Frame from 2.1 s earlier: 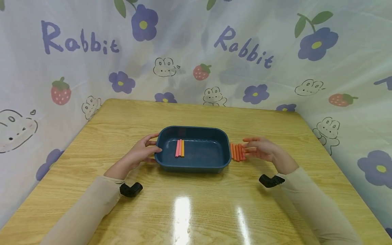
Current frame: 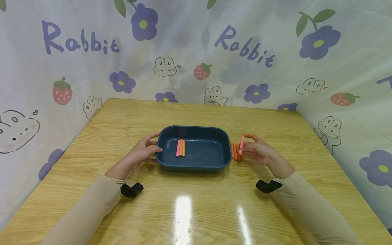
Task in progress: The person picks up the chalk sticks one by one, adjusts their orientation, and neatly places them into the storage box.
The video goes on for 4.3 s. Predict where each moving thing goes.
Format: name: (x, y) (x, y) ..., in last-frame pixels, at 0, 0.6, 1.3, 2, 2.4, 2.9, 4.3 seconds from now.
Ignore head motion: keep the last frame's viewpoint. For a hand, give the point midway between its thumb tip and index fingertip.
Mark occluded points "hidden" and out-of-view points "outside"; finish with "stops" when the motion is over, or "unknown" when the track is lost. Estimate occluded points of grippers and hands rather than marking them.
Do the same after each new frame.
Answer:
pink chalk stick: (242, 144) (234, 139) (219, 132) (205, 129) (196, 129) (191, 136) (186, 147)
right hand: (238, 141) (230, 135) (216, 129) (199, 127) (190, 128) (183, 136) (183, 138)

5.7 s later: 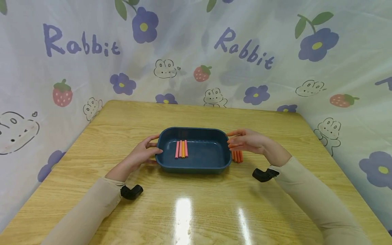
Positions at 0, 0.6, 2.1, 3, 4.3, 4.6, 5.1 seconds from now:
red-orange chalk stick: (241, 157) (241, 157) (242, 151) (234, 141) (211, 133) (205, 131) (195, 132)
right hand: (224, 138) (235, 145) (237, 149) (231, 138) (207, 130) (200, 129) (189, 131)

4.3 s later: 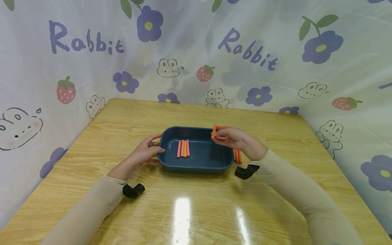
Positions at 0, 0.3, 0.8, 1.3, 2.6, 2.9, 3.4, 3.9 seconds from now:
red-orange chalk stick: (214, 133) (208, 131) (198, 132) (193, 137) (190, 148) stops
right hand: (210, 130) (203, 129) (191, 131) (186, 137) (185, 144) (187, 140) (194, 138) (208, 141)

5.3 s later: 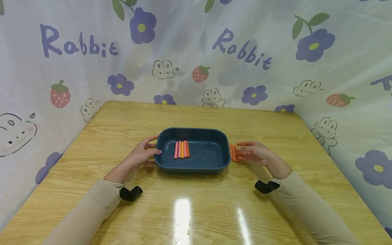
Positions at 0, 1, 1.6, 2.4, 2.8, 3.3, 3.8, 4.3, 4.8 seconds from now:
orange chalk stick: (237, 154) (237, 159) (238, 157) (234, 149) (229, 142) (219, 134) (208, 131) (198, 130) (193, 135)
right hand: (233, 147) (230, 154) (234, 153) (230, 144) (226, 138) (216, 130) (204, 128) (192, 129) (184, 134)

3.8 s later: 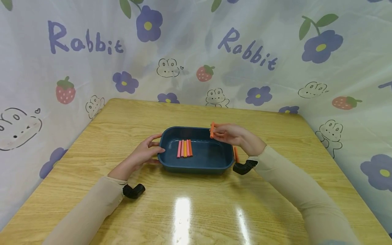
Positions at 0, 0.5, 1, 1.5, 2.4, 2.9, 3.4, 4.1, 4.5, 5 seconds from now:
orange chalk stick: (212, 131) (202, 129) (197, 134) (194, 141) (193, 147) stops
right hand: (208, 127) (196, 128) (188, 133) (187, 142) (186, 145) (189, 135) (197, 134) (224, 140) (234, 144) (238, 147)

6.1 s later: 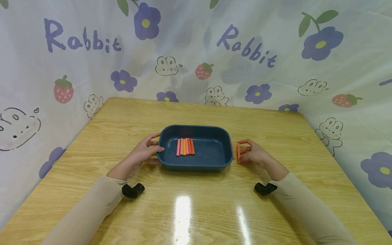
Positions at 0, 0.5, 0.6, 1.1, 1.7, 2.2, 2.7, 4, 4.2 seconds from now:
light orange chalk stick: (238, 152) (240, 147) (240, 146) (235, 140) (223, 134) (209, 131) (201, 136) (194, 146) (194, 146)
right hand: (233, 151) (236, 144) (236, 143) (231, 137) (220, 132) (204, 130) (195, 137) (189, 144) (190, 140)

